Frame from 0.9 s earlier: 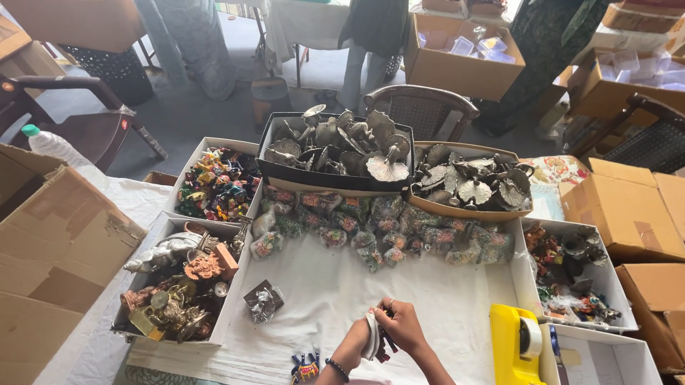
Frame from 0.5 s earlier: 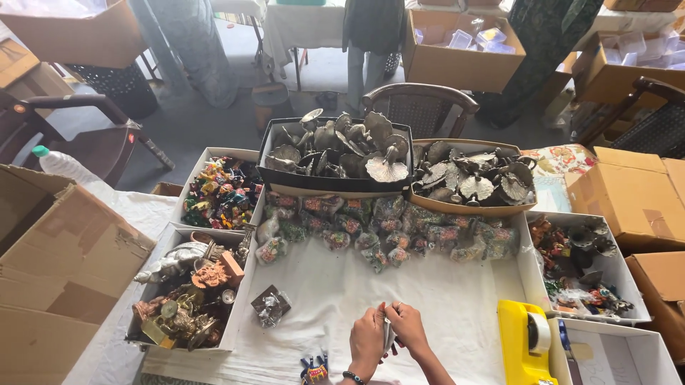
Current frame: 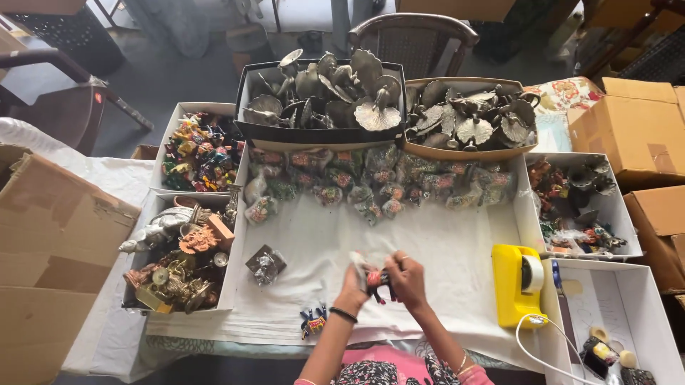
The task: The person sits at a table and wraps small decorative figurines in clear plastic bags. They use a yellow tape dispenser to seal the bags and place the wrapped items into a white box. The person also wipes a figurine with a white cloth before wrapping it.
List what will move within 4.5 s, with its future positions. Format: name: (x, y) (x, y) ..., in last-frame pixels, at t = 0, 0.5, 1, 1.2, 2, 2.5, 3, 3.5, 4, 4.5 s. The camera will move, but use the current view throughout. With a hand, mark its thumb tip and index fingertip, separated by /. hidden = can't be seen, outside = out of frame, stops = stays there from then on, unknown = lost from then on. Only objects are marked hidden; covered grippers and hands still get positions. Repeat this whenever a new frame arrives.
dark blue painted elephant figurine: (379, 281) (364, 263) (362, 261) (376, 250) (371, 283) (380, 275) (384, 287) (389, 264) stops
small white wiping cloth: (359, 268) (346, 270) (352, 269) (350, 266) (362, 273) (359, 265) (406, 286) (400, 278) (396, 266) (410, 261)
left hand: (359, 253)/(370, 265) (334, 252)/(363, 248) (338, 249)/(355, 270) (337, 247)/(357, 257) (351, 254)/(366, 271) (342, 249)/(362, 249) (393, 273)/(389, 259) (390, 273)/(377, 268) (381, 259)/(381, 259) (383, 265)/(378, 257)
right hand: (391, 258)/(392, 266) (371, 277)/(374, 255) (370, 277)/(371, 256) (386, 266)/(380, 254) (386, 281)/(377, 298) (393, 275)/(394, 283) (408, 279)/(402, 276) (411, 272)/(407, 265) (394, 263)/(391, 259) (414, 260)/(413, 251)

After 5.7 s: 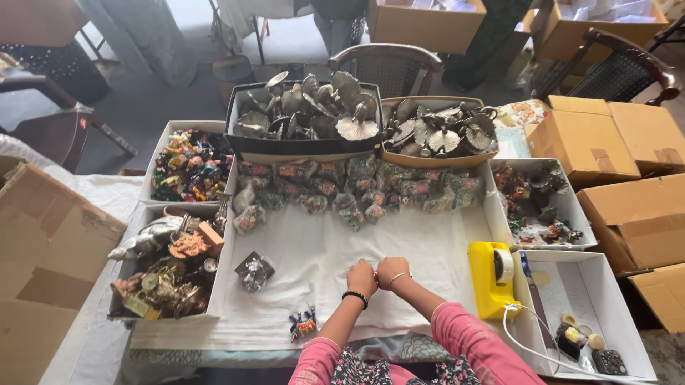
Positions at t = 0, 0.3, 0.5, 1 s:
left hand: (369, 278)/(369, 272) (376, 276)/(367, 273) (381, 272)/(373, 268) (377, 265)/(373, 262)
right hand: (382, 278)/(387, 278) (377, 266)/(382, 265) (383, 261)/(387, 260) (387, 289)/(394, 283)

